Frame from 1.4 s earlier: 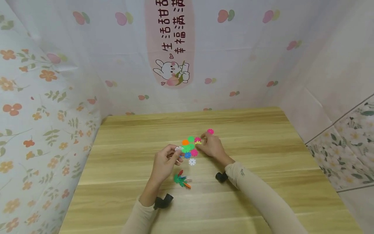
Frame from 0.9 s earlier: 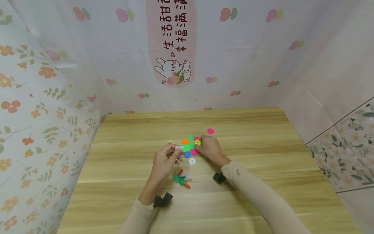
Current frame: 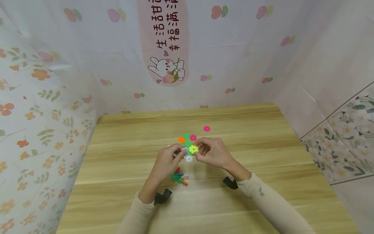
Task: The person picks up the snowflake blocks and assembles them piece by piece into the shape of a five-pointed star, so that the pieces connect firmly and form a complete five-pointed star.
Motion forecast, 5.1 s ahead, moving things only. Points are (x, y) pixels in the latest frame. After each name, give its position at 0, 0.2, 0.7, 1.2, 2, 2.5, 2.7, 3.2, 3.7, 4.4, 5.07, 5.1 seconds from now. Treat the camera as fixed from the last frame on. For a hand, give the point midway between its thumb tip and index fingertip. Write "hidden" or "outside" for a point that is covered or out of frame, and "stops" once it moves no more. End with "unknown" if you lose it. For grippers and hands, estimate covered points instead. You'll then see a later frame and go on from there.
joined white and green snowflake blocks: (185, 150) (184, 151) (184, 154) (177, 152) (190, 172) stops
yellow snowflake block: (193, 150) (193, 150) (191, 154) (182, 148) (194, 170) stops
white snowflake block: (189, 159) (189, 159) (189, 159) (189, 159) (189, 159) (189, 159) (189, 159) (190, 161) (186, 155) (171, 150) stops
dark green multicolored snowflake assembly: (178, 177) (178, 177) (178, 177) (178, 177) (182, 187) stops
left hand: (188, 152) (188, 154) (186, 158) (179, 154) (189, 171) (168, 152) (163, 151) (169, 151) (185, 157) (174, 152) stops
right hand: (197, 151) (195, 152) (193, 155) (196, 143) (199, 149) (191, 160) (190, 161) (192, 161) (188, 157) (197, 144) (192, 151) (192, 151)

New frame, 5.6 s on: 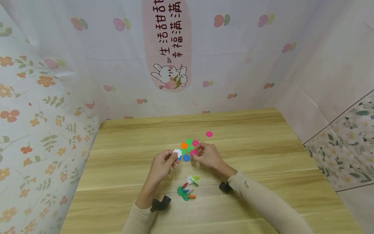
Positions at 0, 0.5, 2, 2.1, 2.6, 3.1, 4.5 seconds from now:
white snowflake block: (178, 153) (186, 149) (178, 144) (176, 144) (173, 144) (176, 145) (188, 151)
pink snowflake block: (194, 153) (195, 150) (185, 144) (183, 143) (180, 142) (183, 143) (194, 154)
pink snowflake block: (209, 135) (209, 135) (209, 135) (209, 135) (209, 134) (207, 136) (196, 150)
left hand: (179, 156) (188, 153) (181, 149) (179, 148) (176, 148) (179, 148) (190, 155)
right hand: (195, 155) (196, 152) (210, 126) (212, 129) (210, 135) (211, 138) (198, 151)

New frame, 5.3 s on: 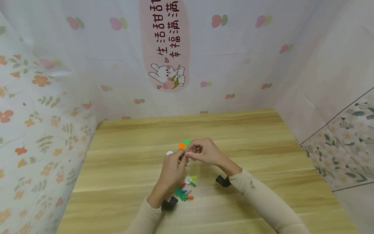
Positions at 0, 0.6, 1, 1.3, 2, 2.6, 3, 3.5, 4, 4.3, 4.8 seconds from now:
white snowflake block: (187, 152) (187, 153) (188, 152) (187, 152) (187, 151) (187, 150) (187, 150) (188, 151) (189, 153) (187, 151) (180, 170)
pink snowflake block: (193, 155) (193, 156) (193, 155) (193, 155) (193, 154) (192, 153) (193, 152) (193, 153) (192, 154) (193, 153) (186, 172)
pink snowflake block: (195, 150) (196, 149) (195, 150) (196, 150) (195, 149) (195, 149) (195, 148) (195, 150) (195, 151) (195, 149) (184, 169)
left hand: (191, 158) (190, 158) (189, 156) (188, 156) (189, 155) (189, 155) (189, 154) (189, 156) (190, 157) (190, 157) (180, 173)
right hand: (189, 155) (198, 144) (196, 148) (195, 149) (197, 147) (197, 149) (198, 145) (198, 149) (196, 150) (196, 146) (206, 140)

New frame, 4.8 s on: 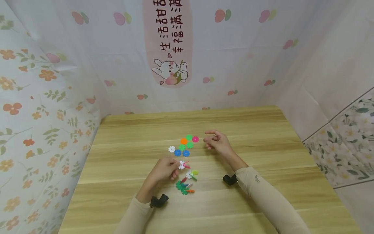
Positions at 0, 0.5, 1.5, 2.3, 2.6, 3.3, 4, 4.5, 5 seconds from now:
white snowflake block: (182, 165) (180, 173) stops
pink snowflake block: (187, 167) (185, 175) stops
pink snowflake block: (195, 139) (195, 139) (188, 150) (179, 147) stops
left hand: (182, 168) (176, 171) (187, 148) (181, 146) (179, 146) (179, 146) (182, 145) stops
right hand: (208, 136) (198, 139) (189, 151) (191, 145) (191, 145) (191, 147) (191, 148) (192, 147) (188, 147)

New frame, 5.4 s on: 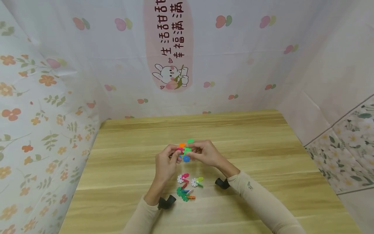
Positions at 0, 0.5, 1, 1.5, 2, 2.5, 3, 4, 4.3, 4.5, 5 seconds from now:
pink snowflake block: (180, 150) (169, 144) (172, 147) (182, 150) (182, 151) (183, 153) (175, 151) (175, 161) (175, 156) (178, 156) (180, 154)
light green snowflake block: (187, 150) (176, 143) (179, 147) (188, 155) (187, 155) (188, 156) (183, 153) (181, 156) (181, 157) (187, 157) (189, 159)
blue snowflake block: (186, 159) (186, 159) (187, 158) (192, 149) (190, 150) (190, 153) (180, 147) (176, 152) (178, 152) (184, 153) (187, 153)
left hand: (182, 151) (171, 145) (174, 148) (186, 151) (185, 152) (186, 154) (180, 152) (177, 154) (179, 155) (184, 157) (183, 153)
right hand: (187, 152) (189, 157) (189, 158) (193, 150) (191, 152) (191, 154) (193, 139) (193, 146) (192, 146) (194, 148) (195, 149)

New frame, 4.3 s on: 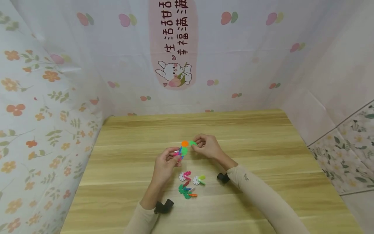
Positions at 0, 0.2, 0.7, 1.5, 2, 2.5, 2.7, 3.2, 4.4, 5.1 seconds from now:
joined white and green snowflake blocks: (196, 181) (196, 181) (196, 181) (196, 181) (196, 181) (196, 181) (196, 181) (196, 181) (199, 170) (197, 152)
yellow snowflake block: (202, 177) (202, 177) (202, 177) (202, 177) (202, 177) (202, 177) (202, 177) (202, 177) (204, 167) (204, 156)
pink snowflake block: (177, 154) (181, 154) (182, 152) (185, 150) (186, 151) (186, 152) (185, 161) (184, 168) (182, 171) (189, 174)
light green snowflake block: (183, 155) (189, 156) (191, 157) (193, 153) (194, 154) (192, 154) (191, 160) (189, 162) hidden (196, 170)
blue snowflake block: (181, 150) (186, 151) (189, 152) (191, 149) (192, 150) (190, 150) (189, 158) (186, 161) (184, 165) (192, 167)
light green snowflake block: (193, 143) (195, 144) (196, 145) (197, 144) (198, 145) (195, 146) (194, 152) (187, 154) (186, 158) (196, 160)
left hand: (182, 153) (187, 155) (186, 151) (188, 150) (189, 151) (188, 150) (189, 151) (187, 154) (185, 158) (195, 159)
right hand: (195, 145) (197, 146) (198, 148) (199, 147) (200, 148) (196, 148) (196, 151) (196, 151) (208, 169) (204, 156)

